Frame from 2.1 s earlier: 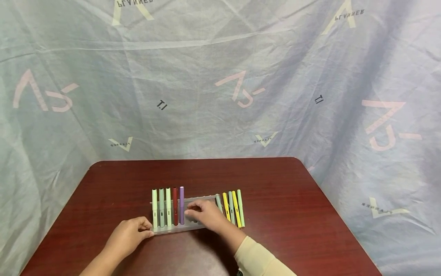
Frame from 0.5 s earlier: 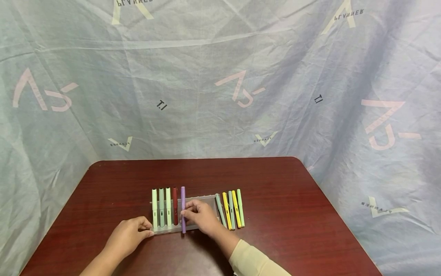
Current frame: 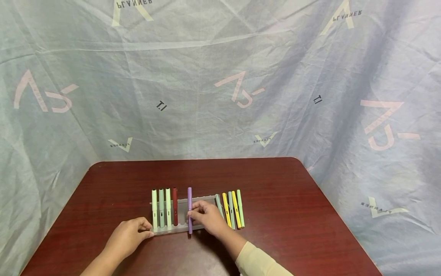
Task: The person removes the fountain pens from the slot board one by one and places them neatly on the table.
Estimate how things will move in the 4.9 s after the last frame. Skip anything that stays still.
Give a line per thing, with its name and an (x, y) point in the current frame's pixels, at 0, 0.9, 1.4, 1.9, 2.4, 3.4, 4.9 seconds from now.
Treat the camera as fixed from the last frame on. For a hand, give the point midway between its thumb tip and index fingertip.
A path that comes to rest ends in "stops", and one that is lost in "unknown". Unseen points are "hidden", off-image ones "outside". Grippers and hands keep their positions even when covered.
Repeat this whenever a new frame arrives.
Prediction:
purple fountain pen: (189, 210) (202, 208) (211, 207) (217, 206) (227, 201) (246, 207) (246, 208)
right hand: (191, 213) (204, 210) (212, 208) (217, 208) (228, 203) (248, 207) (248, 207)

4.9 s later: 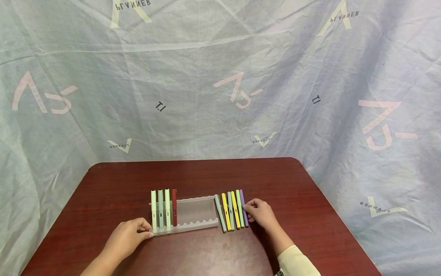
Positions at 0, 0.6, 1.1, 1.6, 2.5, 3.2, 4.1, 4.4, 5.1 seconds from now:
dark red fountain pen: (174, 208) (174, 208) (174, 208) (174, 208) (175, 207) (175, 207) (179, 210) (185, 210) (197, 208)
right hand: (247, 207) (245, 192) (222, 195) (195, 209) (176, 214) (176, 213) (181, 215) (186, 214) (198, 212)

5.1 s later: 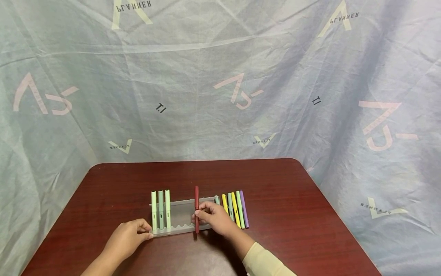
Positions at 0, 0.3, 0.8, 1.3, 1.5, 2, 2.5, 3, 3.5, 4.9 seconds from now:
dark red fountain pen: (197, 209) (203, 208) (209, 208) (215, 207) (219, 207) (234, 202) (251, 201) (252, 209) (247, 211) (247, 211)
right hand: (198, 213) (204, 212) (210, 212) (216, 211) (220, 210) (234, 204) (251, 203) (252, 210) (251, 210) (227, 196)

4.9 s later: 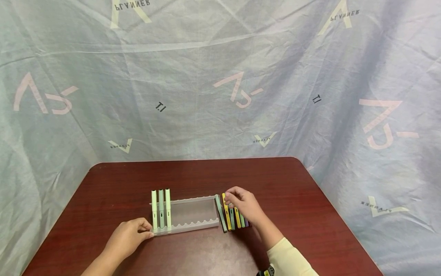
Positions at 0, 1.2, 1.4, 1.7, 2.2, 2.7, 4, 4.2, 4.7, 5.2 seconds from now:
pale green fountain pen: (168, 209) (168, 209) (168, 209) (169, 203) (173, 211) (179, 211) (198, 209) (200, 209) (208, 207) (215, 206)
right hand: (227, 195) (168, 215) (169, 216) (168, 209) (171, 216) (179, 216) (197, 214) (200, 213) (207, 211) (215, 210)

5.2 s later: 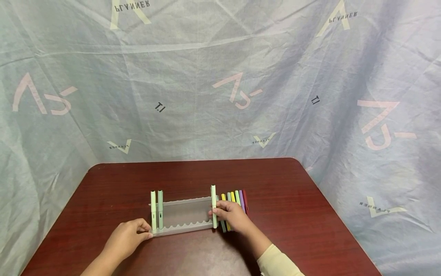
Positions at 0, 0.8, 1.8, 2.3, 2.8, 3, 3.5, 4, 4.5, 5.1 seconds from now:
pale green fountain pen: (214, 206) (244, 197) (252, 208) stops
right hand: (214, 211) (245, 198) (254, 208) (254, 207) (252, 196) (242, 194) (212, 204) (192, 212) (172, 213) (162, 214)

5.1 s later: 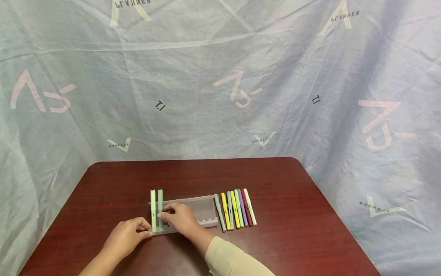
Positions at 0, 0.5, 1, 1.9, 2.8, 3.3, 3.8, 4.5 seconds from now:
sage green fountain pen: (160, 209) (160, 207) (161, 212) (178, 210) (193, 206) (200, 206) (209, 205) (227, 203)
right hand: (162, 213) (161, 210) (161, 217) (178, 214) (194, 210) (201, 208) (210, 208) (228, 204)

